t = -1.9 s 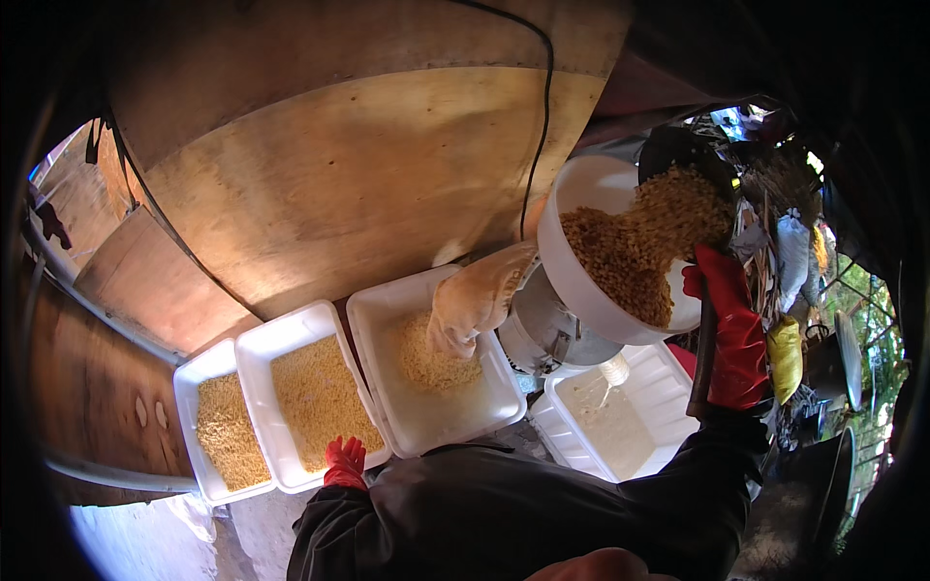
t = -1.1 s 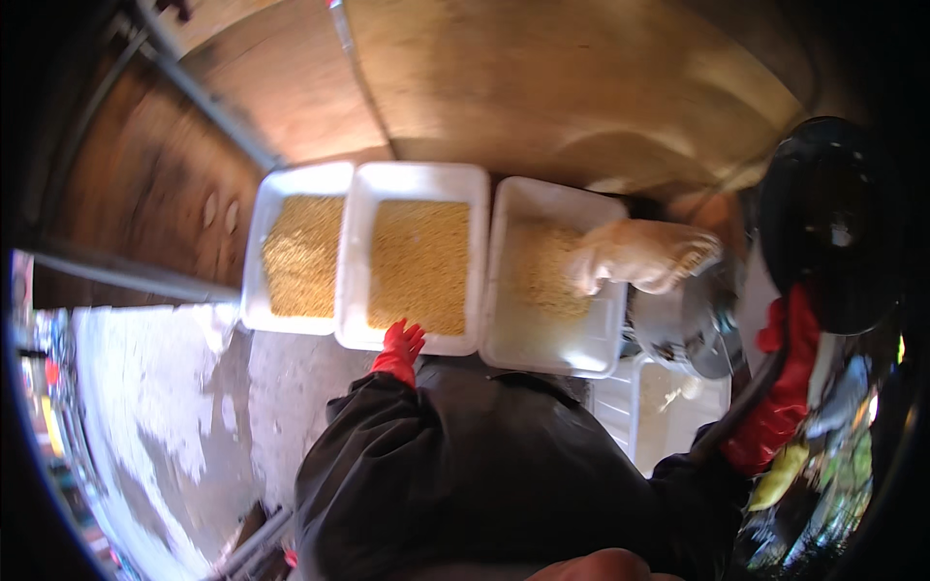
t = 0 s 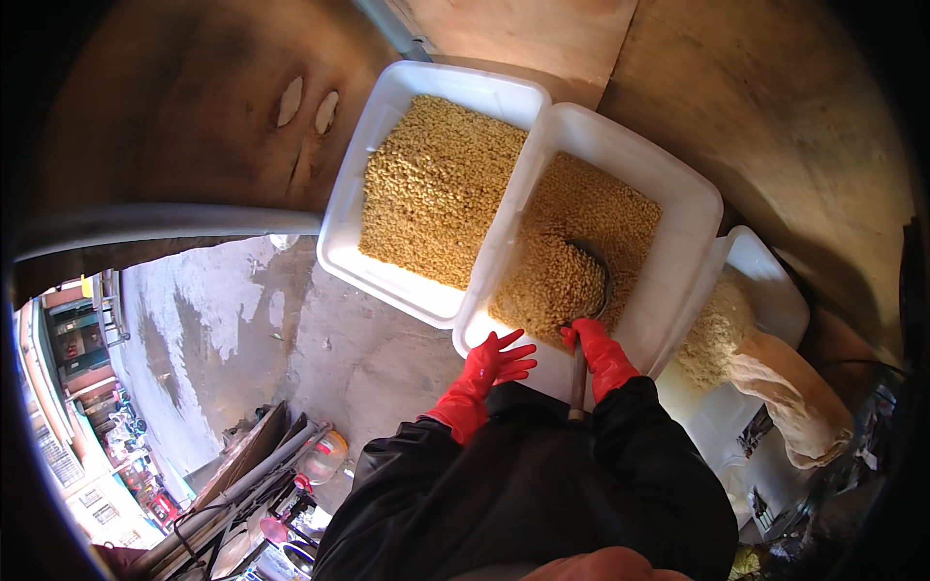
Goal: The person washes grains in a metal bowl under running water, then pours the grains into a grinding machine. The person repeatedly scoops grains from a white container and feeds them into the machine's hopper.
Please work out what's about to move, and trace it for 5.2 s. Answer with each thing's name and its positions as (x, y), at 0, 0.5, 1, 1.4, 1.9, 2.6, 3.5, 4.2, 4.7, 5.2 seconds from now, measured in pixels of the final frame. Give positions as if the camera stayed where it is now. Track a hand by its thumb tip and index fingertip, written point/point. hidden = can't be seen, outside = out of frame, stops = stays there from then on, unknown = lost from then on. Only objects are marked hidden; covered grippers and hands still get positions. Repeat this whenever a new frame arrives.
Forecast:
black long-handled ladle: (573, 282) (648, 317) hidden hidden hidden hidden hidden (660, 265) (621, 235) (556, 289)
left hand: (494, 329)/(520, 333) (489, 318)/(512, 314) (548, 309)/(555, 292) (597, 310)/(601, 295) (572, 306)/(573, 293) (573, 317)/(575, 304) (561, 322)/(565, 309) (500, 325)/(509, 317) (490, 328)/(516, 329) (482, 325)/(502, 316)
right hand: (577, 318)/(572, 320) (650, 379)/(645, 401) unknown

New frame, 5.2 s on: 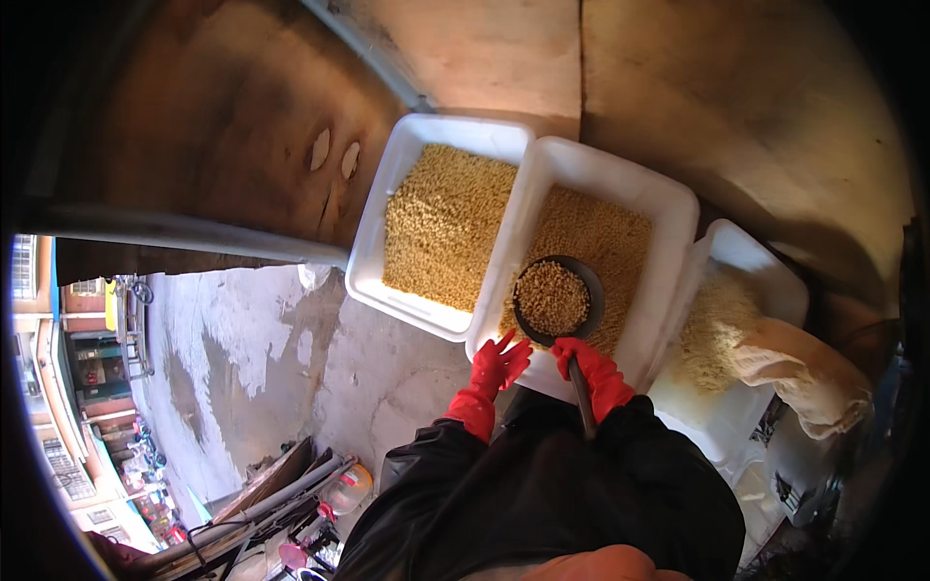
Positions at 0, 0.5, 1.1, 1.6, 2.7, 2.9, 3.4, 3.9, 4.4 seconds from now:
black long-handled ladle: (558, 302) (850, 318) hidden hidden hidden hidden (841, 408) (652, 281) (601, 282)
white rectangular plastic tub of soybeans: (584, 266) (584, 266) (584, 266) (584, 266) (584, 266) (581, 275) (581, 274) (563, 327) (559, 308)
left hand: (493, 339)/(513, 331) (496, 331)/(507, 318) (507, 327)/(518, 317) (534, 316)/(543, 308) (511, 353)/(513, 347) (524, 355)/(534, 349) (542, 363)/(554, 360) (544, 410)/(555, 415) (553, 419)/(565, 426)
right hand: (563, 341)/(560, 349) (830, 428)/(809, 404) unknown

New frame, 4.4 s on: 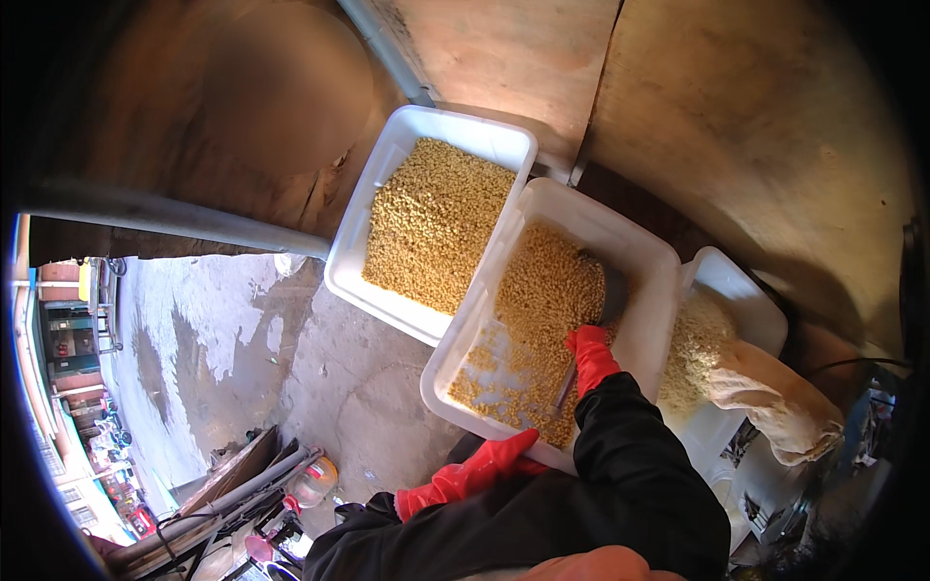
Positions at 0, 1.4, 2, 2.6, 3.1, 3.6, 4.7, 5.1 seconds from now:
black long-handled ladle: (584, 295) hidden hidden hidden hidden hidden hidden (862, 474)
white rectangular plastic tub of soybeans: (549, 324) (587, 329) (575, 305) (581, 318) (568, 315) (572, 317) (573, 320) (561, 341)
left hand: (534, 434)/(544, 440) (551, 426)/(536, 411) (504, 363)/(521, 364) (508, 376)/(532, 382) (500, 375)/(527, 370) (499, 379)/(524, 373) (504, 384)/(532, 380) (527, 404)/(545, 405)

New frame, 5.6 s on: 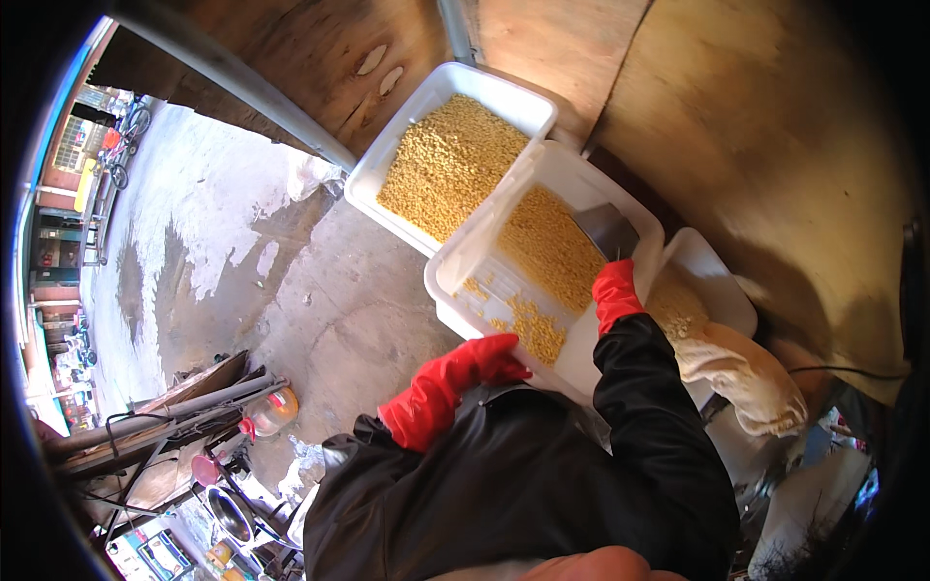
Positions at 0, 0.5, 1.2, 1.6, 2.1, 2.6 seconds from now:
black long-handled ladle: (606, 235) (558, 241) (597, 243) (818, 376) hidden hidden
white rectangular plastic tub of soybeans: (541, 273) (537, 260) (536, 271) (549, 265) (575, 263) (577, 262)
left hand: (513, 342)/(527, 347) (514, 370)/(519, 365) (514, 354)/(513, 347) (515, 313)/(523, 323) (515, 298)/(527, 301) (515, 294)/(529, 294)
right hand: (597, 285)/(605, 281) (549, 266)/(541, 273) (598, 292)/(578, 291) (804, 447)/(766, 410) unknown

